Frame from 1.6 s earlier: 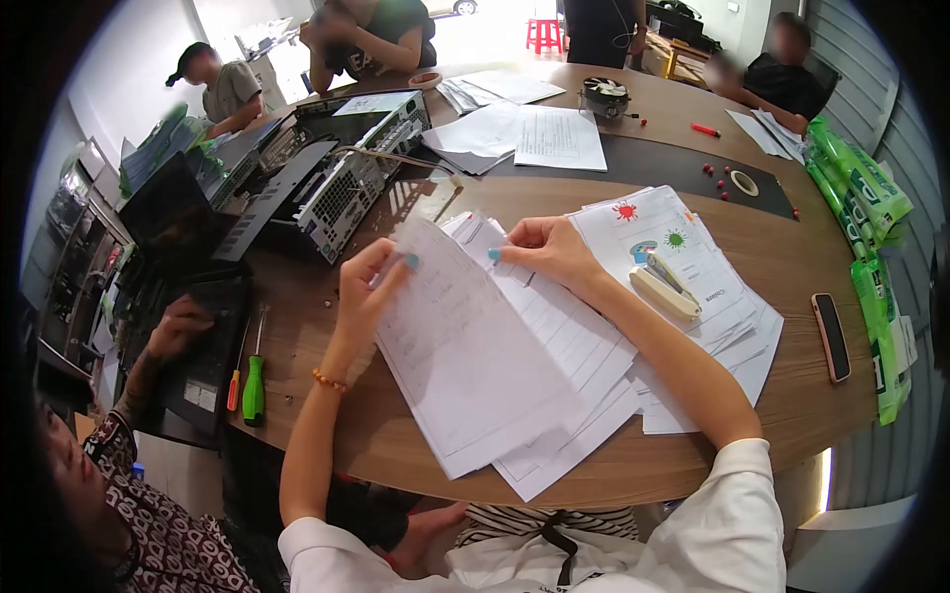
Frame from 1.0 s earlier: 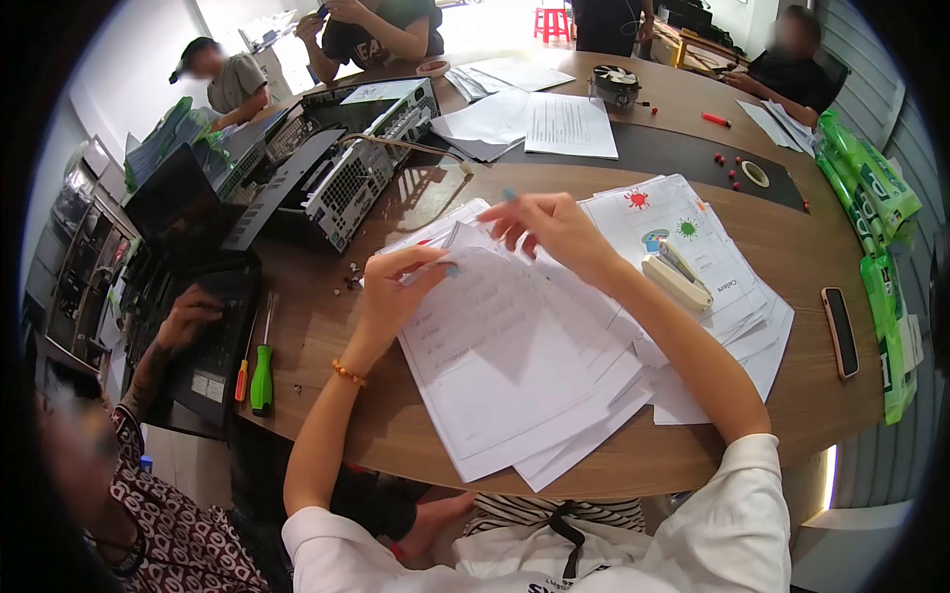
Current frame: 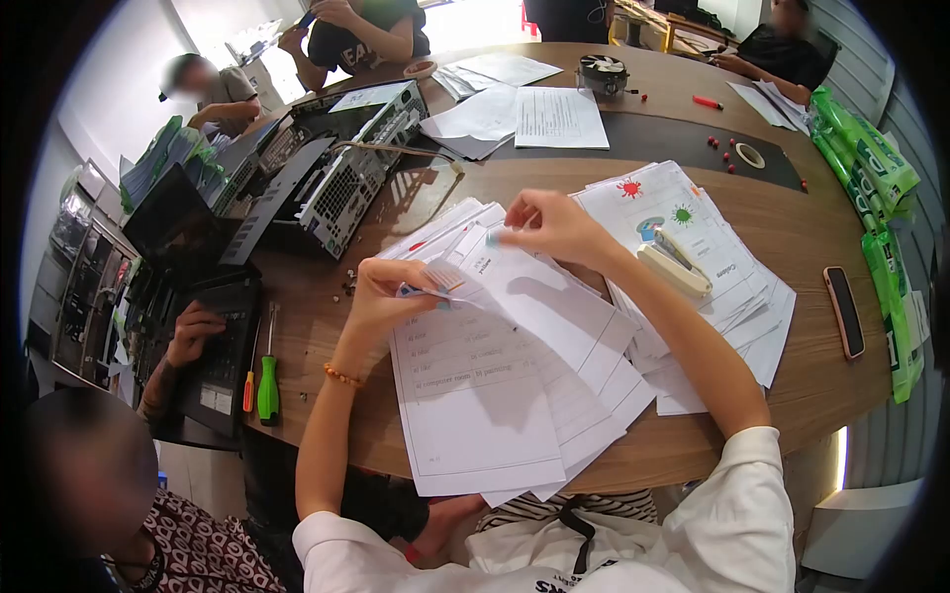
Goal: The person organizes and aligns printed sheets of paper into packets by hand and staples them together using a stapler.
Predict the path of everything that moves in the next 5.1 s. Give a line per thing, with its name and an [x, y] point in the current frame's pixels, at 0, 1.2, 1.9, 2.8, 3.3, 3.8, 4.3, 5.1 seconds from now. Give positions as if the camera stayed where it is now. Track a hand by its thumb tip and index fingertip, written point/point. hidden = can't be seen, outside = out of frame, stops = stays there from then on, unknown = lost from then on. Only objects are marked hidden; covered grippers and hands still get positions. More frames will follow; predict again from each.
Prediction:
cream stapler: [674, 265] [674, 265] [674, 265] [674, 265] [674, 265] [674, 265] [674, 265] [600, 183]
paper packet with text-only top sheet: [478, 385] [485, 377] [500, 330] [449, 213] [436, 192] [423, 187] [446, 303] [472, 320]
left hand: [433, 302]/[433, 293] [403, 303]/[400, 300] [413, 256]/[414, 215] [403, 263]/[376, 232] [409, 235]/[407, 218] [312, 103]/[203, 38] [427, 196]/[427, 185] [459, 228]/[461, 214]
right hand: [491, 233]/[505, 230] [501, 260]/[512, 250] [480, 235]/[489, 261] [514, 171]/[513, 153] [504, 183]/[494, 163] [505, 160]/[487, 148] [494, 231]/[486, 236] [601, 204]/[599, 181]

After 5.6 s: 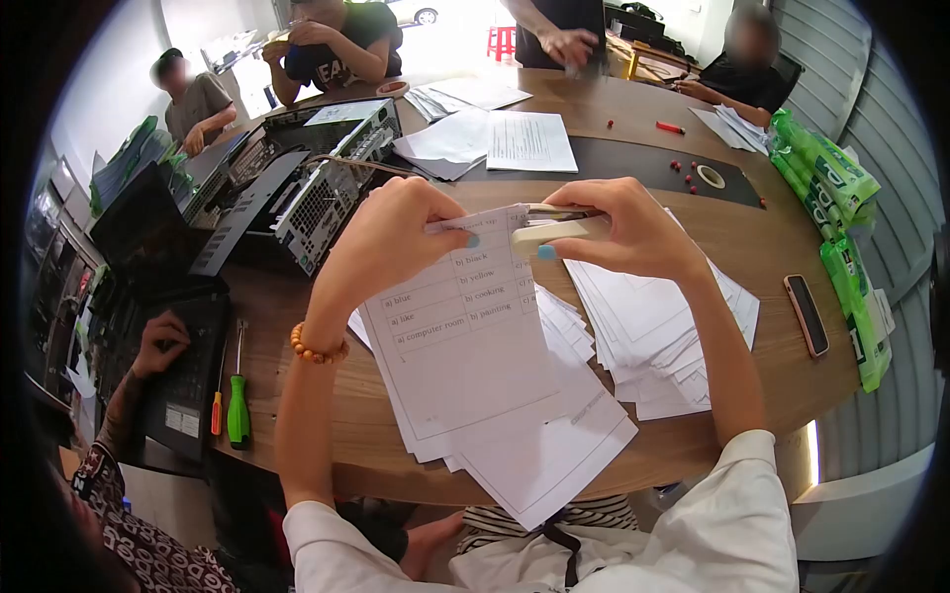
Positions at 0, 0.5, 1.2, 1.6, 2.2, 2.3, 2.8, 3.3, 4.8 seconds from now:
cream stapler: [561, 225] [558, 235] [569, 220] [728, 136] [801, 142] [798, 140] [628, 226] [639, 238] [639, 238]
paper packet with text-only top sheet: [463, 334] [467, 338] [501, 328] [565, 288] [636, 265] stops
paper packet with orange and black splats: [546, 448] [546, 448] [546, 448] [546, 448] [546, 448] [546, 448] [551, 399] [514, 364] [480, 365]
left hand: [460, 242]/[460, 225] [469, 252]/[466, 234] [499, 253]/[498, 223] [501, 225]/[506, 213] [560, 193]/[544, 170] [529, 205]/[515, 182] [481, 324]/[456, 276] [457, 276]/[450, 261] [438, 301]/[429, 291]
right hand: [557, 251]/[553, 214] [551, 259]/[550, 226] [564, 237]/[567, 217] [734, 131]/[708, 129] [816, 128]/[773, 125] [809, 126]/[768, 122] [618, 218]/[640, 205] [521, 271]/[526, 264] [478, 268]/[495, 247]

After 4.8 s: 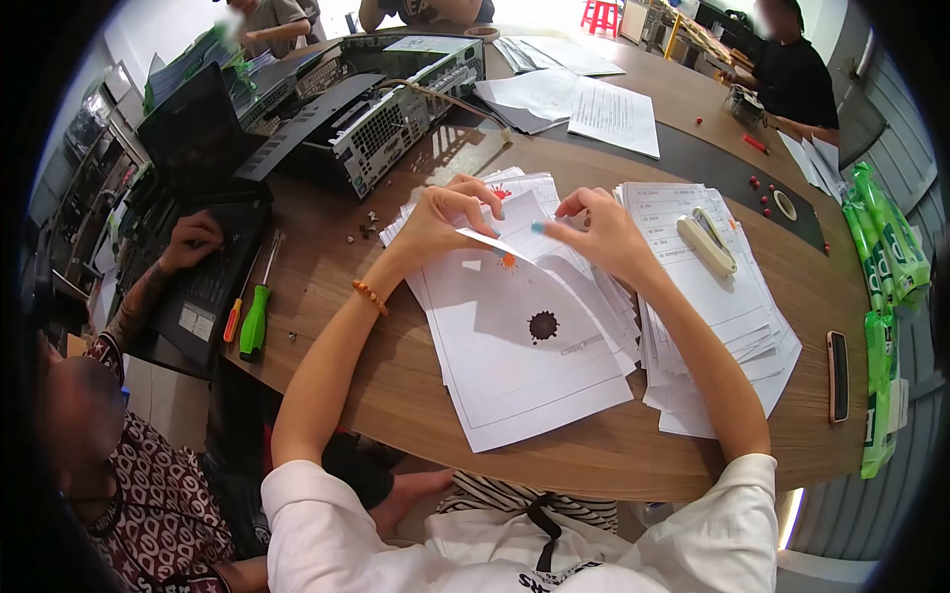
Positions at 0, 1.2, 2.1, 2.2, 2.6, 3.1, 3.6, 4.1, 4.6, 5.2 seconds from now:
paper packet with orange and black splats: [527, 334] [533, 340] [560, 306] [560, 304] [540, 330] [545, 309] [562, 316] [558, 313] [560, 315] [554, 305]
left hand: [492, 252]/[485, 240] [490, 254]/[484, 246] [492, 215]/[493, 204] [490, 220]/[488, 210] [465, 239]/[452, 231] [485, 212]/[487, 196] [491, 236]/[493, 228] [496, 222]/[489, 221] [494, 227]/[487, 224] [500, 222]/[517, 160]
right hand: [542, 229]/[563, 212] [542, 238]/[568, 197] [540, 215]/[535, 220] [545, 213]/[536, 222] [549, 237]/[576, 228] [567, 201]/[587, 212] [541, 214]/[553, 228] [565, 222]/[573, 219] [583, 201]/[581, 199] [559, 199]/[565, 206]

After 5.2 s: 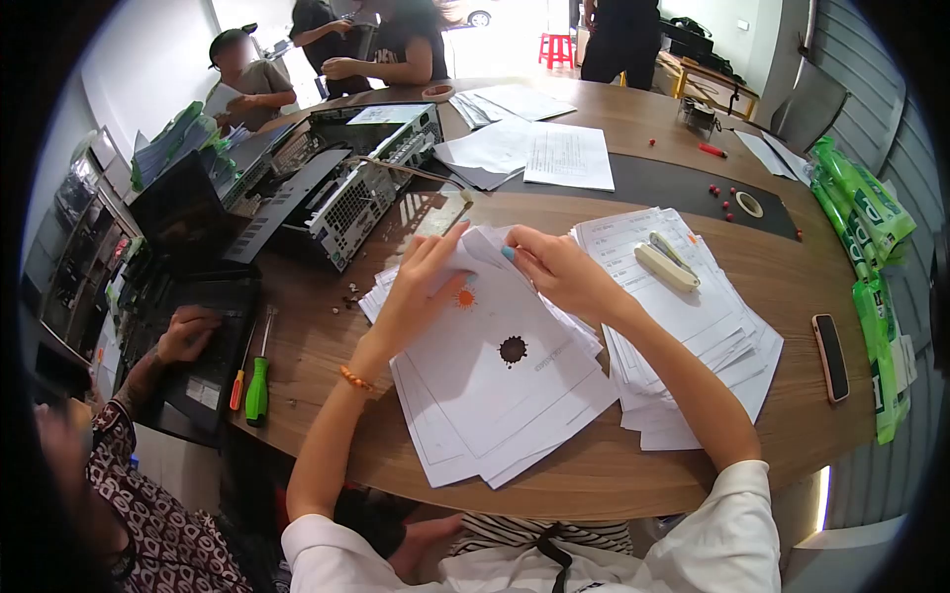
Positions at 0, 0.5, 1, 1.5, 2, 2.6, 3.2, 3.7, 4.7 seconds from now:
cream stapler: [667, 264] [667, 264] [667, 264] [667, 264] [667, 264] [667, 264] [667, 264] [667, 264] [554, 268]
paper packet with orange and black splats: [499, 353] [506, 282] [477, 261] [464, 199] [469, 226] [489, 245] [513, 350] [522, 365] [525, 374]
left hand: [462, 282]/[467, 224] [445, 255]/[430, 224] [400, 277]/[379, 243] [382, 273]/[340, 220] [410, 268]/[365, 222] [378, 228]/[364, 187] [449, 275]/[455, 256] [467, 281]/[473, 278] [472, 285]/[480, 273]
right hand: [508, 254]/[516, 259] [546, 198]/[547, 188] [536, 227]/[538, 207] [564, 191]/[563, 191] [544, 222]/[543, 215] [554, 191]/[536, 182] [506, 282]/[502, 261] [512, 279]/[509, 270] [560, 294]/[562, 255]

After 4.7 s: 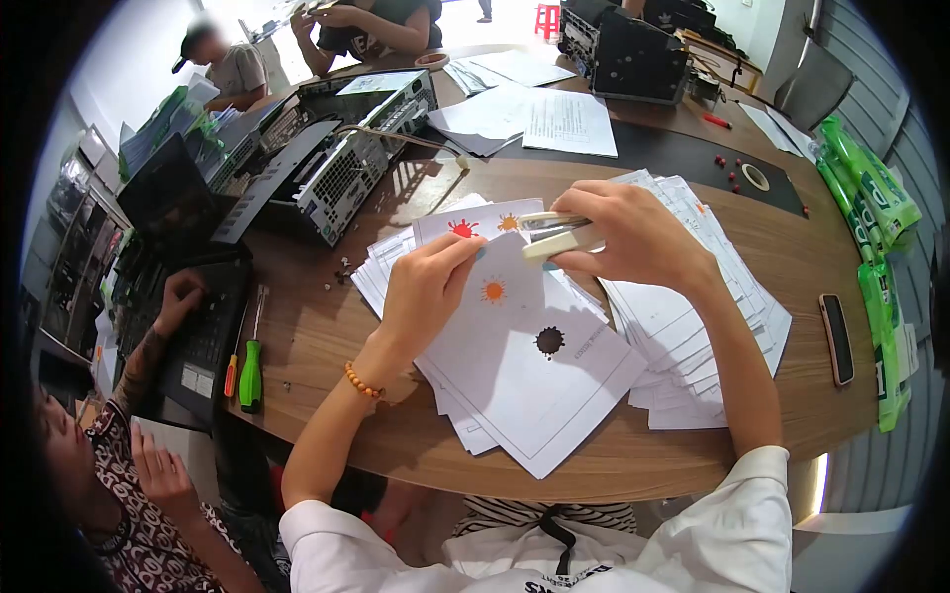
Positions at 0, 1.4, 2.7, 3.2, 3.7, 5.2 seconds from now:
cream stapler: [558, 236] [546, 264] [698, 249] stops
paper packet with orange and black splats: [527, 348] [544, 371] [671, 281] stops
paper packet with red, yellow and blue splats: [482, 296] [482, 296] [482, 296] [511, 310] [501, 348] [491, 339]
left hand: [469, 255]/[478, 241] [514, 297]/[511, 248] [463, 259]/[436, 203] [454, 261]/[437, 228] [456, 278]/[455, 269] [464, 270]/[457, 258]
right hand: [564, 263]/[566, 222] [554, 285]/[558, 248] [673, 215]/[692, 199] [543, 239]/[546, 226] [529, 240]/[541, 235] [525, 210]/[527, 208]

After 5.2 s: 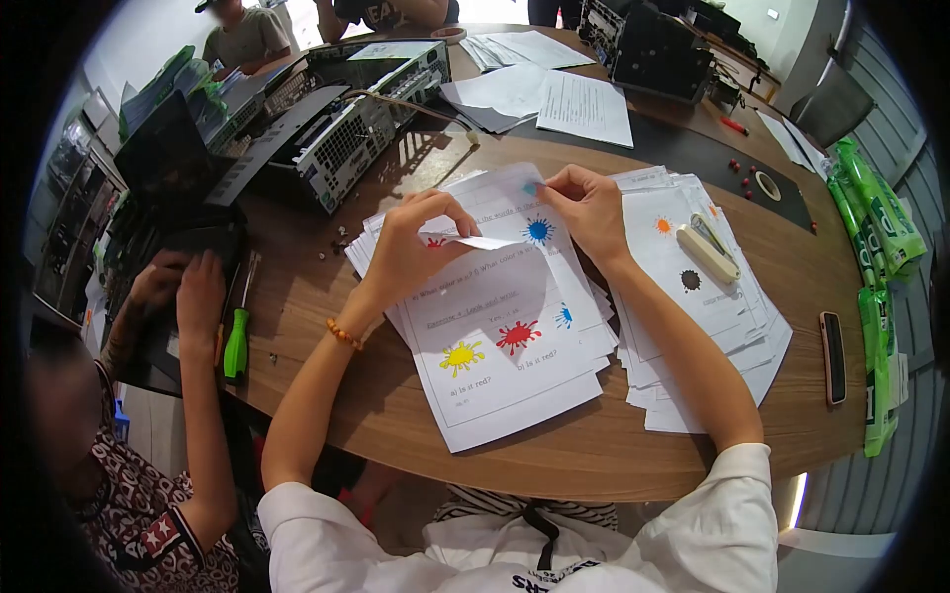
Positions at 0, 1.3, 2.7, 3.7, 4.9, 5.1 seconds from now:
paper packet with red, yellow and blue splats: [497, 326] [484, 342] [498, 337] [500, 353] [512, 244] [524, 178]
left hand: [468, 249]/[463, 235] [470, 255]/[472, 235] [472, 248]/[469, 228] [453, 262]/[464, 258] [421, 178]/[378, 121] [406, 169]/[398, 136]
right hand: [537, 192]/[539, 190] [542, 194]/[541, 190] [545, 181]/[539, 169] [533, 213]/[538, 211] [540, 176]/[527, 145] [588, 123]/[580, 96]

